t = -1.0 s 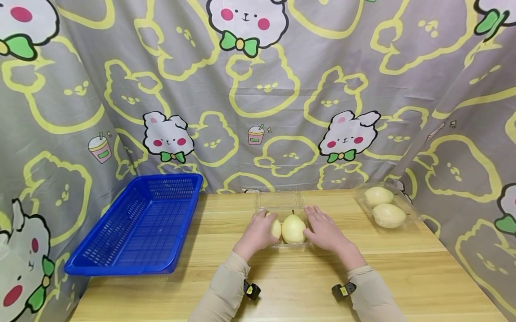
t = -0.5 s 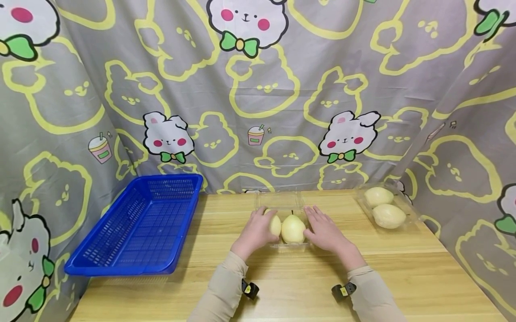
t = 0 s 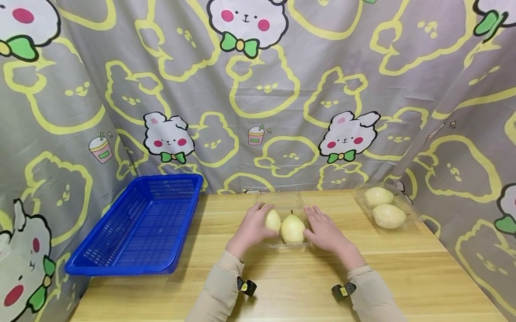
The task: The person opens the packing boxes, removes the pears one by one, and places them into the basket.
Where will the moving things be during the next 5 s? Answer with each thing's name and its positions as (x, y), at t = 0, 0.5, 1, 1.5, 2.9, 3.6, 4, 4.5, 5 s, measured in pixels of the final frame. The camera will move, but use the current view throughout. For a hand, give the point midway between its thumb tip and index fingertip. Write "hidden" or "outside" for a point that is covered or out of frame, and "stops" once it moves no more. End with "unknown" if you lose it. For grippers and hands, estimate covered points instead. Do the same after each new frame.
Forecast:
yellow pear: (270, 222) (265, 214) (255, 206) (241, 196) (192, 178) (179, 179) (179, 185) (182, 192) (185, 197)
left hand: (277, 220) (271, 213) (262, 205) (247, 195) (195, 177) (181, 176) (181, 182) (185, 191) (187, 197)

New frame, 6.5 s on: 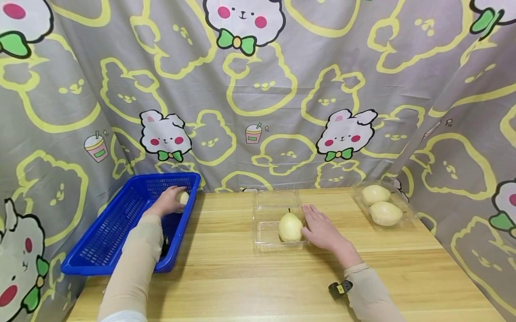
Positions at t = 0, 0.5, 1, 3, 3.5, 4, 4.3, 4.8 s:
left hand: (184, 198) (181, 192) (174, 183) (174, 170) (198, 178) (232, 182) (257, 188) (280, 201)

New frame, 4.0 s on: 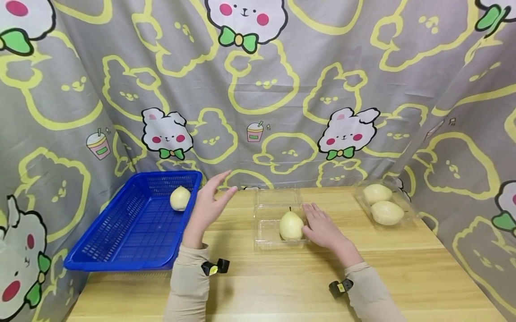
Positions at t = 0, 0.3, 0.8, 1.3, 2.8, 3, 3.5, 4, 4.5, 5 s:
yellow pear with stem: (291, 225) (291, 225) (291, 225) (291, 225) (290, 226) (290, 226) (290, 226) (289, 224) (286, 221) (282, 215)
left hand: (233, 180) (258, 186) (281, 200) (291, 211) (297, 224) (296, 224) (296, 224) (294, 222) (292, 218) (288, 212)

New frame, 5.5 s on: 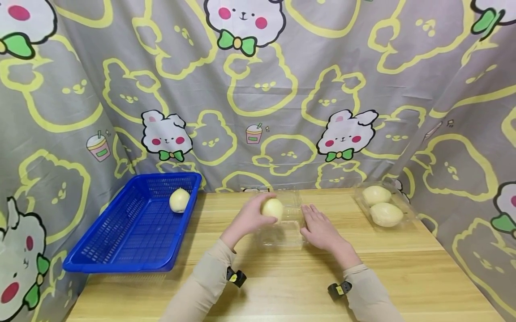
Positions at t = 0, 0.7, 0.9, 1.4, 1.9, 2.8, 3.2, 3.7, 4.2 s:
yellow pear with stem: (272, 210) (258, 202) (252, 198) (236, 188) (212, 176) (182, 173) (178, 177) (171, 182) (165, 186)
left hand: (277, 208) (263, 201) (257, 198) (241, 188) (216, 175) (184, 170) (178, 173) (171, 177) (165, 182)

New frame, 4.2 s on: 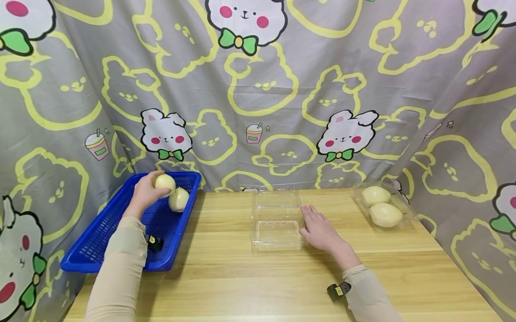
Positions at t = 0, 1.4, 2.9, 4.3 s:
yellow pear with stem: (164, 185) (159, 203) (154, 207) (152, 207)
left hand: (164, 181) (159, 198) (156, 198) (142, 175)

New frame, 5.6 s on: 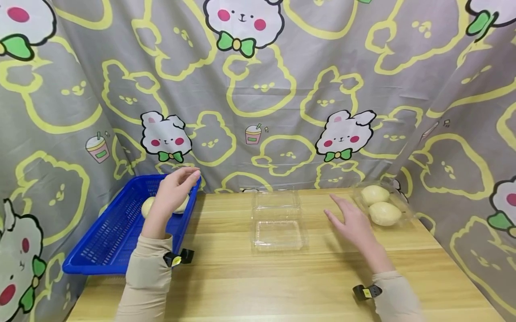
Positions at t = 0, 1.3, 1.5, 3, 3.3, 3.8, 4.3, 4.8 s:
closed clear plastic box with two pears: (381, 206) (381, 206) (381, 206) (378, 207) (373, 207) (365, 210) (357, 211) (351, 213)
left hand: (197, 170) (299, 182) (307, 183) (344, 203) (352, 209) (357, 215) (346, 212) (331, 208)
right hand: (330, 203) (410, 204) (412, 205) (402, 210) (397, 212) (388, 216) (380, 222) (369, 222)

